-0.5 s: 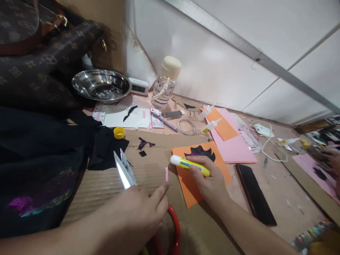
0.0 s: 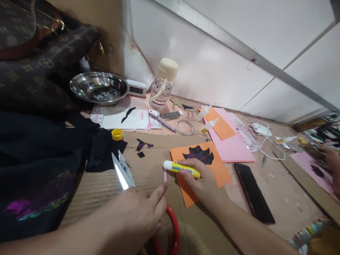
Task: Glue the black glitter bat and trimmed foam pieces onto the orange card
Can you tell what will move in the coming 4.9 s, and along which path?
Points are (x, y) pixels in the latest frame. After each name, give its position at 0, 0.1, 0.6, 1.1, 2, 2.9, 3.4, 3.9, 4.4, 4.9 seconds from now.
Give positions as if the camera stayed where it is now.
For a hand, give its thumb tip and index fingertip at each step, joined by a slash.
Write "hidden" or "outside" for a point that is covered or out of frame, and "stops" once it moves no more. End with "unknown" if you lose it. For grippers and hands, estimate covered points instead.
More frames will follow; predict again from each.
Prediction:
yellow glue stick: (182, 169) (184, 171) (185, 170) (181, 172) (182, 177) (181, 180) (183, 175) (185, 174) (184, 178) (189, 162)
left hand: (148, 223)/(161, 201) (146, 220)/(162, 200) (144, 216)/(160, 200) (139, 194)/(155, 190) (153, 171)/(162, 174) (156, 172)/(162, 174) (155, 173)/(163, 173) (154, 172)/(162, 173) (157, 171)/(162, 174) (154, 170)/(163, 170)
right hand: (182, 168)/(178, 168) (183, 168)/(179, 169) (185, 165)/(180, 168) (181, 167)/(177, 171) (182, 170)/(179, 178) (182, 171)/(180, 179) (184, 166)/(180, 174) (184, 165)/(181, 173) (182, 167)/(183, 174) (199, 152)/(188, 158)

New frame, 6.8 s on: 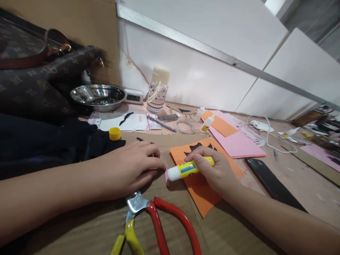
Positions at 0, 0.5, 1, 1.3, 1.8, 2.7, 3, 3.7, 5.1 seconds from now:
yellow glue stick: (190, 168) (185, 172) (189, 166) (185, 171) (185, 170) (184, 168) (187, 165) (181, 167) (206, 131)
left hand: (157, 169)/(164, 175) (156, 170)/(166, 174) (156, 170)/(164, 175) (156, 170)/(166, 174) (154, 196)/(164, 201) (160, 204)/(161, 201) (158, 203)/(161, 199) (160, 203)/(163, 197) (159, 199)/(157, 202)
right hand: (189, 155)/(186, 164) (182, 165)/(181, 171) (188, 154)/(185, 162) (182, 164)/(182, 170) (181, 161)/(182, 169) (175, 168)/(176, 166) (182, 163)/(178, 162) (176, 168)/(172, 161) (194, 129)/(193, 132)

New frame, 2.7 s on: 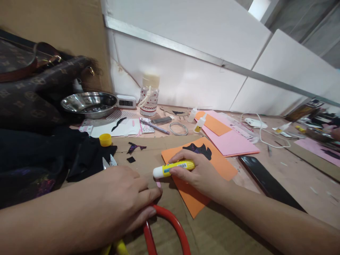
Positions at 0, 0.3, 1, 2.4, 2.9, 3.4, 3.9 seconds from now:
yellow glue stick: (173, 169) (176, 166) (171, 169) (196, 132) (182, 120) stops
thin pink foam strip: (158, 183) (158, 183) (158, 183) (158, 183) (158, 183) (168, 148) (178, 173)
left hand: (152, 207)/(152, 204) (150, 206)/(153, 202) (152, 206)/(155, 200) (151, 202)/(149, 205) (152, 197)/(158, 191) (150, 196)/(173, 160) (152, 209)/(182, 174)
right hand: (166, 170)/(168, 168) (172, 164)/(169, 164) (167, 170)/(164, 163) (185, 130)/(185, 133) (173, 122)/(176, 118) (179, 162)/(174, 154) (178, 174)/(176, 178)

